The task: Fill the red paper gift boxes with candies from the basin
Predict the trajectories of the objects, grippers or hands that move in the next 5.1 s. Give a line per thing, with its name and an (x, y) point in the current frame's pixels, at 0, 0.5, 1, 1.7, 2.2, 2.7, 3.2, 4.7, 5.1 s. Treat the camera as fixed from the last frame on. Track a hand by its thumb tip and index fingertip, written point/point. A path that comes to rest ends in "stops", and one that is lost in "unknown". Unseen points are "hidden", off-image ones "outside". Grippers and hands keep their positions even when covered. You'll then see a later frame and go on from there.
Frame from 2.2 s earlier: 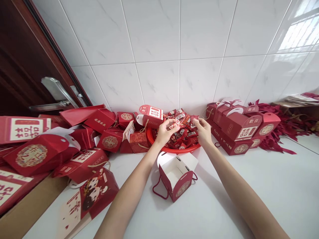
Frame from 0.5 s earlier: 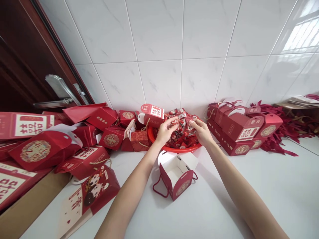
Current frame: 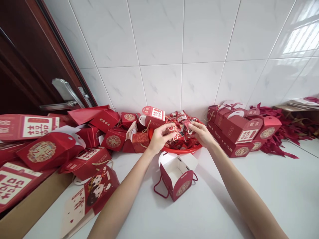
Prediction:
red gift box with cord handles: (177, 177) (177, 177) (177, 177) (177, 179) (177, 181) (176, 188) stops
handful of red wrapped candies: (172, 134) (171, 155) (172, 169) (172, 179) (172, 179) (172, 179) hidden hidden hidden
small bunch of red wrapped candies: (189, 126) (183, 129) (180, 137) (173, 158) (176, 179) (176, 179) hidden hidden hidden
left hand: (177, 134)/(176, 125) (172, 156)/(176, 149) (172, 166)/(179, 165) (160, 181)/(169, 161) (161, 187)/(170, 166) (164, 192)/(168, 173) (170, 182)/(167, 171) (177, 182)/(176, 176) (177, 183)/(177, 176)
right hand: (188, 124)/(188, 126) (181, 130)/(179, 131) (177, 138)/(180, 142) (174, 157)/(173, 157) (190, 150)/(196, 153) (192, 181)/(191, 166) (187, 201)/(190, 188) (186, 179)/(177, 168) (183, 166)/(181, 160)

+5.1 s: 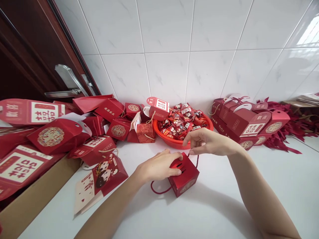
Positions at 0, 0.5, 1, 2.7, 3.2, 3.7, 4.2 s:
red gift box with cord handles: (183, 175) (180, 174) (187, 163) hidden (271, 149) (277, 149) (277, 149)
gift box with cartoon couple print: (100, 181) (100, 181) (100, 181) (100, 181) (100, 181) (101, 179) (154, 177)
left hand: (181, 171)/(180, 165) (178, 154)/(179, 144) (183, 149)/(188, 131) (182, 157)/(184, 149) (158, 153)/(163, 141) (103, 170)/(105, 162) (146, 165)/(147, 156)
right hand: (189, 155)/(186, 149) (191, 147)/(187, 144) (184, 148)/(183, 143) unknown

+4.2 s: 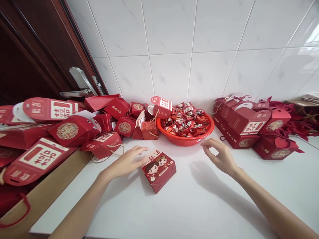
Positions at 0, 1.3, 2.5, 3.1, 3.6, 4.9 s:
gift box with cartoon couple print: (158, 169) (172, 161) (177, 162) (182, 160) stops
left hand: (150, 158)/(151, 150) (171, 153)/(175, 142) (177, 136)/(180, 134) (180, 143)/(180, 147) (181, 145)/(180, 145) (187, 135)/(188, 134)
right hand: (204, 147)/(202, 149) (181, 152)/(181, 151) (193, 140)/(191, 147) (189, 141)/(197, 152) (196, 130)/(198, 137) (189, 116)/(189, 118)

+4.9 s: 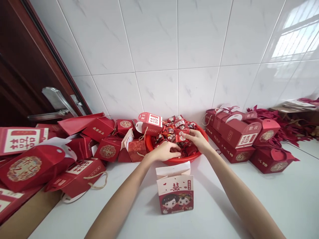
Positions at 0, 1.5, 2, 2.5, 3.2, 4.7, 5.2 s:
bunch of red and white wrapped candies: (180, 136) (192, 134) (178, 144) (177, 149) (182, 136) stops
left hand: (180, 154)/(182, 152) (171, 137)/(166, 141) (173, 137)/(168, 141) (172, 135)/(169, 140) (179, 154)/(171, 161) (182, 158)/(181, 161) (177, 136)/(177, 140)
right hand: (181, 133)/(182, 134) (187, 133)/(189, 131) (176, 146)/(176, 147) (172, 152)/(177, 150) (179, 137)/(183, 136) stops

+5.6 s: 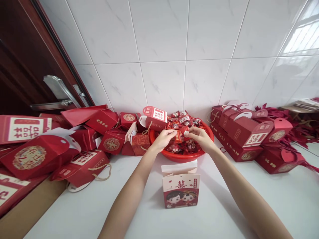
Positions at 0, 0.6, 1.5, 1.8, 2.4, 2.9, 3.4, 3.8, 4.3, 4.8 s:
several red wrapped candies: (176, 134) (178, 139) (174, 135) (173, 134) (170, 130) (173, 132) (171, 132) (169, 133) (169, 133) (171, 136)
left hand: (180, 132)/(180, 135) (178, 144)/(185, 141) (179, 133)/(177, 139) (179, 131)/(176, 137) (176, 129)/(174, 132) (177, 135)/(174, 129) (173, 136)/(174, 129) (169, 136)/(173, 130) (169, 137)/(172, 133) (173, 139)/(174, 139)

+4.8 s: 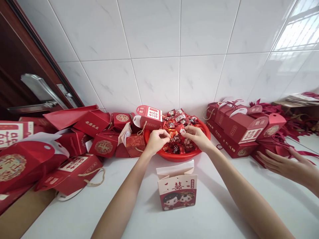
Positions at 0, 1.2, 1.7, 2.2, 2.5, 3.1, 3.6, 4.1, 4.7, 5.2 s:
bunch of red and white wrapped candies: (183, 131) (183, 132) (183, 132) (183, 131) (181, 133) (198, 120) stops
several red wrapped candies: (167, 136) (164, 140) (164, 131) (169, 132) (171, 133) (172, 134) (171, 129) (171, 126) (172, 126) (176, 127)
left hand: (169, 139)/(170, 139) (165, 145)/(165, 145) (168, 131)/(167, 128) (175, 135)/(169, 131) (178, 133)/(170, 132) (176, 133)/(176, 134) (174, 129)/(176, 130) (172, 130)/(174, 123) (174, 127)/(177, 127) (176, 131)/(181, 122)
right hand: (180, 133)/(181, 133) (179, 133)/(181, 133) (180, 133)/(181, 133) (182, 131)/(182, 133) (180, 133)/(180, 135) (196, 119)/(197, 119) (197, 120)/(200, 121) stops

